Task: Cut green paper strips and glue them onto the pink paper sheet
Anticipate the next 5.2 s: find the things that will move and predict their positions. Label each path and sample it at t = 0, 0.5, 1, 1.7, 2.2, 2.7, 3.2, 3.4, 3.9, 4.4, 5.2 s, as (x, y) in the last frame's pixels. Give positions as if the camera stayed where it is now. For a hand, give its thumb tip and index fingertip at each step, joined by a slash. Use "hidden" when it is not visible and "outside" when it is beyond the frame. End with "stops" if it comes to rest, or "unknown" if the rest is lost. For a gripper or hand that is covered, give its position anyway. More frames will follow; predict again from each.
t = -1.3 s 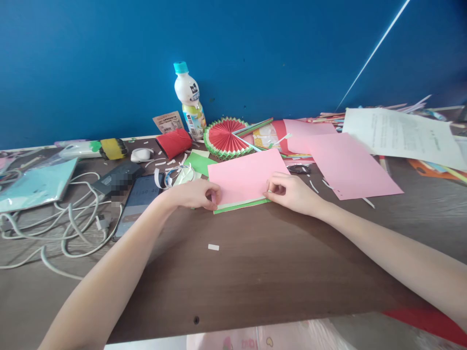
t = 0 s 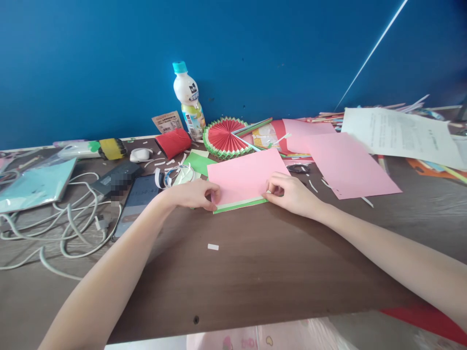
left hand: (215, 210)/(212, 205) (215, 210)/(211, 205) (215, 210)/(211, 205) (215, 210)/(211, 205) (215, 210)/(212, 205) (215, 210)/(212, 206) (216, 210)/(212, 206) (215, 210)/(212, 206) (224, 200)/(217, 202) (224, 207)/(213, 204) (213, 197)/(205, 201)
right hand: (266, 194)/(276, 196) (267, 194)/(275, 197) (267, 193)/(276, 197) (267, 194)/(276, 197) (267, 194)/(275, 195) (270, 192)/(268, 192) (252, 211)/(234, 207) (252, 211)/(234, 207) (252, 211)/(233, 207) (252, 212)/(233, 206) (268, 200)/(261, 203)

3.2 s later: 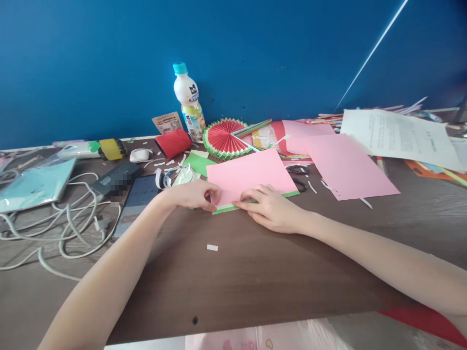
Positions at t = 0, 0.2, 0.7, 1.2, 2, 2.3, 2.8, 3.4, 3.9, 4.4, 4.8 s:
pink paper sheet with green border: (247, 178) (247, 178) (247, 178) (247, 178) (242, 180) (240, 180) (234, 183) stops
left hand: (216, 211)/(211, 207) (214, 211)/(211, 206) (224, 201)/(217, 203) (223, 207)/(213, 204) (213, 197)/(204, 202) (222, 199)/(216, 204) (227, 205)/(228, 209) (191, 172)/(194, 173) (190, 179)/(194, 173) (191, 181)/(194, 173) (190, 177)/(194, 169)
right hand: (251, 212)/(233, 208) (251, 212)/(233, 208) (251, 212)/(232, 208) (251, 213)/(232, 207) (267, 201)/(260, 204) (264, 206)/(257, 208) (271, 181)/(262, 181) (279, 175)/(270, 175) stops

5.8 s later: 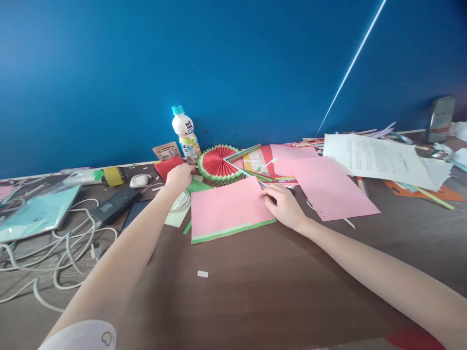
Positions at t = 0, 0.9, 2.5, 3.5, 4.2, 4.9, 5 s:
pale green paper piece: (180, 205) hidden (214, 180) (204, 176) stops
black-handled scissors: (271, 198) (271, 198) (278, 195) (265, 194) (259, 195) stops
left hand: (191, 175)/(195, 176) (151, 112)/(153, 102) (218, 182)/(219, 179) (211, 175)/(211, 172) stops
right hand: (268, 197)/(261, 200) (265, 195)/(258, 190) (292, 204)/(277, 196) (265, 203)/(266, 200) (257, 208)/(256, 198) stops

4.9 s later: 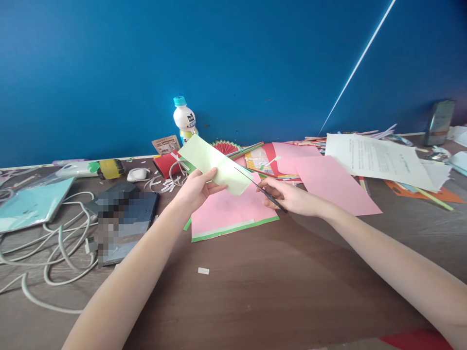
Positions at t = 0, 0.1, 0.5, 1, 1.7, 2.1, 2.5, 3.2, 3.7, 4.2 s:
pale green paper piece: (216, 164) (216, 164) (216, 164) (215, 165) (215, 164) (215, 164) (215, 165) (218, 167) (223, 172) (224, 173)
left hand: (217, 169)/(217, 166) (217, 169)/(217, 166) (217, 169)/(215, 166) (217, 169)/(215, 166) (216, 170)/(216, 166) (216, 170)/(216, 166) (219, 170)/(219, 166) (229, 176)/(226, 169) (233, 180)/(233, 175) (233, 181)/(233, 177)

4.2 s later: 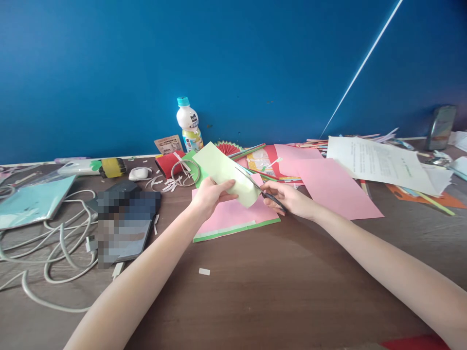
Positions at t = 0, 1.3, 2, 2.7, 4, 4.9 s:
pale green paper piece: (226, 174) (233, 178) (233, 179) (237, 183) (247, 192) (252, 198)
left hand: (236, 182)/(236, 177) (238, 179)/(236, 183) (238, 180)/(240, 182) (242, 184)/(243, 184) (250, 192)/(253, 194) (255, 197)/(256, 199)

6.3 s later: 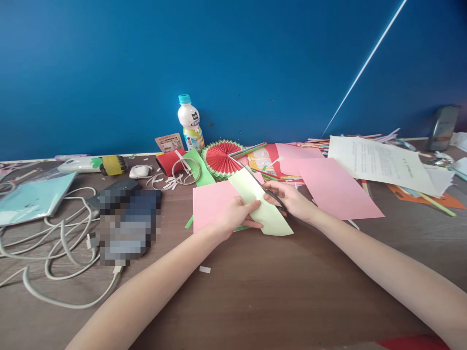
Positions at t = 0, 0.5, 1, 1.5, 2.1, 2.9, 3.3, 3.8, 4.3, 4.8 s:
pale green paper piece: (260, 203) (226, 187) (207, 186) stops
black-handled scissors: (266, 189) (266, 186) (265, 207) (268, 216) (284, 215) (276, 203) stops
thin pale green paper strip: hidden hidden (246, 198) (252, 208) (257, 200) (258, 203) stops
left hand: (264, 202)/(265, 204) (230, 189)/(227, 188) (235, 182)/(238, 188) (244, 207)/(243, 210) (242, 202)/(240, 205) (253, 213)/(247, 215) stops
right hand: (261, 198)/(261, 195) (263, 192)/(264, 192) (263, 218)/(259, 212) (268, 230)/(264, 222) (287, 222)/(293, 232) (278, 207)/(279, 218) stops

